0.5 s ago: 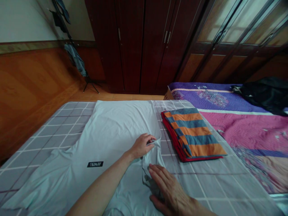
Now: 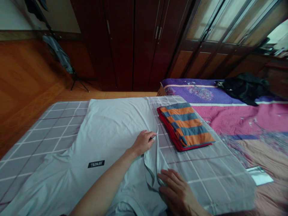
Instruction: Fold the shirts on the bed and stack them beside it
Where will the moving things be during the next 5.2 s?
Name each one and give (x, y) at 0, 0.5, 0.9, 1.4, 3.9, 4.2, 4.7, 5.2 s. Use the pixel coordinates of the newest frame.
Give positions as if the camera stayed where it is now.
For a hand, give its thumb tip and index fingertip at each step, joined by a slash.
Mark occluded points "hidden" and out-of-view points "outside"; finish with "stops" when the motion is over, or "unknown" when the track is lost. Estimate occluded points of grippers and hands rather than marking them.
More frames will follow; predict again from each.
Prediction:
pale blue T-shirt with black logo: (112, 149) (112, 148) (114, 146) (114, 146) (124, 136) (121, 135) stops
left hand: (154, 140)/(157, 136) (155, 143)/(157, 138) (154, 142)/(155, 137) (159, 143)/(166, 137) (34, 183)/(29, 183) (28, 181)/(26, 183) (63, 180)/(70, 172) (49, 197)/(50, 199)
right hand: (168, 190)/(160, 190) (175, 169)/(176, 173) (175, 160)/(176, 165) (173, 181)/(169, 176) unknown

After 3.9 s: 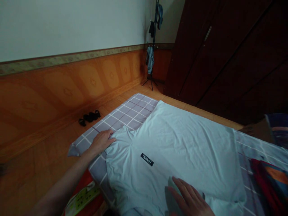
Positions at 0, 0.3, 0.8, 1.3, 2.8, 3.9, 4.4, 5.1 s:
pale blue T-shirt with black logo: (178, 156) (178, 154) (182, 153) (182, 155) (176, 141) (175, 144) (171, 152) (173, 154)
left hand: (115, 139)/(113, 136) (115, 136)/(114, 137) (128, 154)/(132, 151) (118, 156)/(117, 157) (144, 122)/(146, 122) (151, 129)/(152, 120) (151, 131)/(152, 123) (151, 131)/(154, 124)

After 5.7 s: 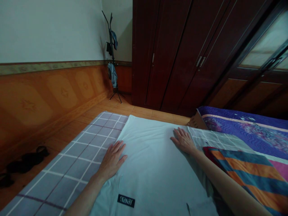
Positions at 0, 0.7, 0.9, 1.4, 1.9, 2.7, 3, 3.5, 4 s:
pale blue T-shirt with black logo: (154, 174) (155, 179) (157, 176) (158, 188) (159, 201) (157, 207) (154, 203) (154, 206) (155, 208)
left hand: (126, 155)/(127, 145) (127, 157)/(129, 148) (126, 157)/(129, 148) (138, 171)/(140, 158) outside/(143, 211) outside outside outside outside
right hand: (174, 136)/(177, 129) (143, 163)/(145, 147) outside/(129, 190) outside outside outside outside outside outside

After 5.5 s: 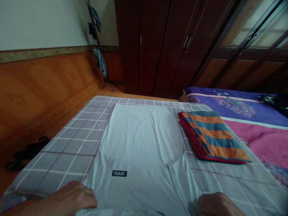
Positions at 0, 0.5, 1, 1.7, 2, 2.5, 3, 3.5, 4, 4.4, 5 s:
pale blue T-shirt with black logo: hidden (145, 140) (145, 129) (146, 124) (145, 124) (146, 124) (144, 128) (147, 130) stops

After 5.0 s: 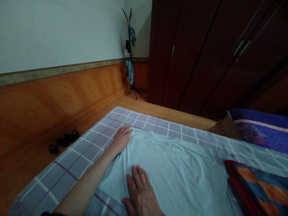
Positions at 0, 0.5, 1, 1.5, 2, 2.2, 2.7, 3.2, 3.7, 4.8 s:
pale blue T-shirt with black logo: (166, 174) (169, 178) (167, 184) (163, 180) (163, 180) (161, 176) (167, 176) (172, 179) (174, 180) (165, 173)
left hand: (132, 138)/(136, 132) (148, 148)/(151, 139) (159, 150)/(161, 139) (184, 162)/(189, 153) (218, 166)/(223, 164) (222, 168)/(221, 169) (213, 167)/(218, 163) (203, 163)/(208, 167) (223, 166)/(217, 164) (215, 162)/(212, 163)
right hand: (129, 202)/(126, 176) (124, 205)/(127, 176) (123, 207)/(129, 177) outside/(178, 194) outside/(196, 202) outside/(195, 202) outside/(195, 203) outside/(217, 210) outside/(239, 209) outside/(224, 206)

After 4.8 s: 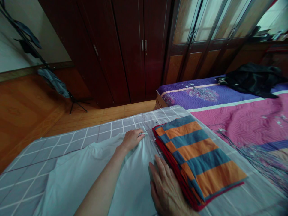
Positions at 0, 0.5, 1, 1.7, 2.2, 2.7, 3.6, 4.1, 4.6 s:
pale blue T-shirt with black logo: (108, 179) (108, 179) (105, 186) (105, 189) (113, 181) (112, 180) (106, 183) (110, 178) (104, 186)
left hand: (144, 135)/(144, 137) (143, 133)/(144, 130) (141, 135)/(139, 125) (133, 165)/(133, 144) (82, 210)/(88, 181) outside/(72, 195) outside/(74, 198) (71, 210)/(70, 184) (77, 202)/(78, 176)
right hand: (158, 182)/(149, 166) (150, 190)/(146, 168) (144, 203)/(148, 170) (143, 208)/(140, 176) (140, 209)/(137, 178) (139, 210)/(135, 178) (153, 188)/(139, 188) (88, 208)/(89, 181) (116, 172)/(119, 155)

